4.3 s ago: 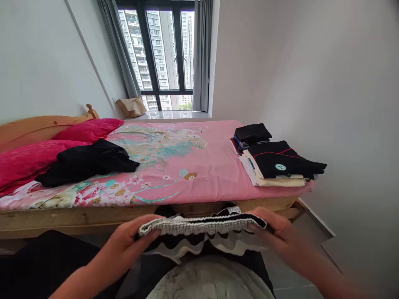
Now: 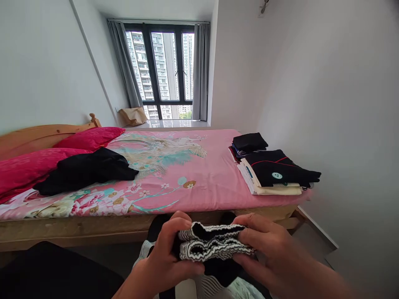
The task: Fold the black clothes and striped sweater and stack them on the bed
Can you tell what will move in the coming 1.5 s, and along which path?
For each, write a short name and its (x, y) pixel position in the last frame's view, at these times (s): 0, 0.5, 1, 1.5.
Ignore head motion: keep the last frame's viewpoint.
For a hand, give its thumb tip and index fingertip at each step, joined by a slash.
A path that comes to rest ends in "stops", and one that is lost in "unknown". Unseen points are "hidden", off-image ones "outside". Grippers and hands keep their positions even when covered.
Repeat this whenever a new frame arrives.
black and cream striped knit garment: (212, 248) (212, 248) (214, 250) (217, 256)
left hand: (196, 267)/(187, 225) (199, 262)/(211, 248) (204, 259)/(214, 246) (203, 259)/(219, 249)
right hand: (241, 253)/(237, 250) (240, 254)/(237, 252) (236, 259)/(230, 250) (239, 259)/(233, 265)

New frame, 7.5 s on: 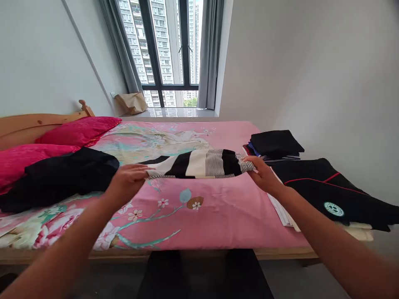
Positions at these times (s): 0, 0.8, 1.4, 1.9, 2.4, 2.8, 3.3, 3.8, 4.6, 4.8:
black and cream striped knit garment: (198, 164) (202, 205) (199, 206) (201, 208) (199, 206) (199, 207) (201, 207) (204, 206) (202, 207) (200, 207)
left hand: (154, 181)/(156, 183) (177, 233)/(176, 239) (173, 233)/(168, 248) (157, 216)/(152, 230) (148, 204)/(146, 205) (146, 198)/(149, 199) (184, 200)/(185, 196) (150, 208)/(146, 212) (150, 218)/(157, 212) (165, 228)/(170, 221)
right hand: (249, 170)/(244, 162) (244, 206)/(248, 205) (229, 216)/(229, 208) (179, 244)/(171, 223) (175, 243)/(170, 223) (171, 238)/(170, 222) (176, 229)/(180, 213) stops

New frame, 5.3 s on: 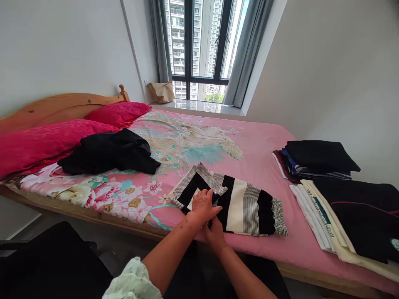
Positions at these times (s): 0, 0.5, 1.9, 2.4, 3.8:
left hand: (218, 207)/(215, 194) (179, 203)/(181, 200) (172, 203)/(180, 202) (163, 200)/(164, 199) (169, 204)/(167, 199)
right hand: (203, 220)/(204, 208) (204, 225)/(204, 207) (202, 225)/(199, 221) (202, 229)/(198, 221) (200, 232)/(196, 223)

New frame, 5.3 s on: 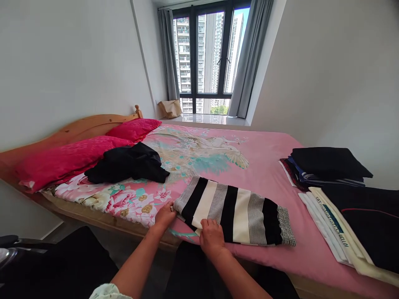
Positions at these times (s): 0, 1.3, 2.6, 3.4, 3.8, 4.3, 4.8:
black and cream striped knit garment: (232, 213) (232, 213) (229, 209) (226, 214) (226, 206) (225, 207) (227, 204)
left hand: (175, 210)/(177, 205) (181, 208)/(175, 205) (191, 219)/(188, 212) (188, 221)/(184, 207) (176, 210)/(174, 204) (177, 207)/(175, 203) (180, 205)/(178, 206)
right hand: (205, 232)/(203, 225) (199, 264)/(202, 237) (200, 218)/(193, 213) (205, 180)/(205, 177) (200, 178)/(201, 178) (202, 175)/(202, 176) (194, 203)/(191, 197)

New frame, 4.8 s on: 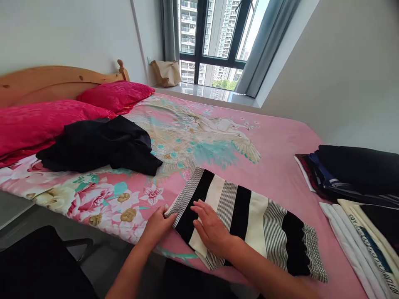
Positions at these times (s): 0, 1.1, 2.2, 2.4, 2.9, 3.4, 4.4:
black and cream striped knit garment: (242, 223) (245, 225) (248, 235) stops
left hand: (175, 214)/(171, 213) (212, 230)/(210, 214) (210, 281)/(210, 262) (211, 269)/(205, 248) (215, 282)/(211, 257) (225, 284)/(221, 269) (178, 250)/(177, 236)
right hand: (195, 219)/(190, 207) (255, 235)/(252, 217) (230, 272)/(223, 253) (230, 257)/(219, 244) (217, 231)/(210, 226) (213, 226)/(205, 222) (193, 263)/(192, 234)

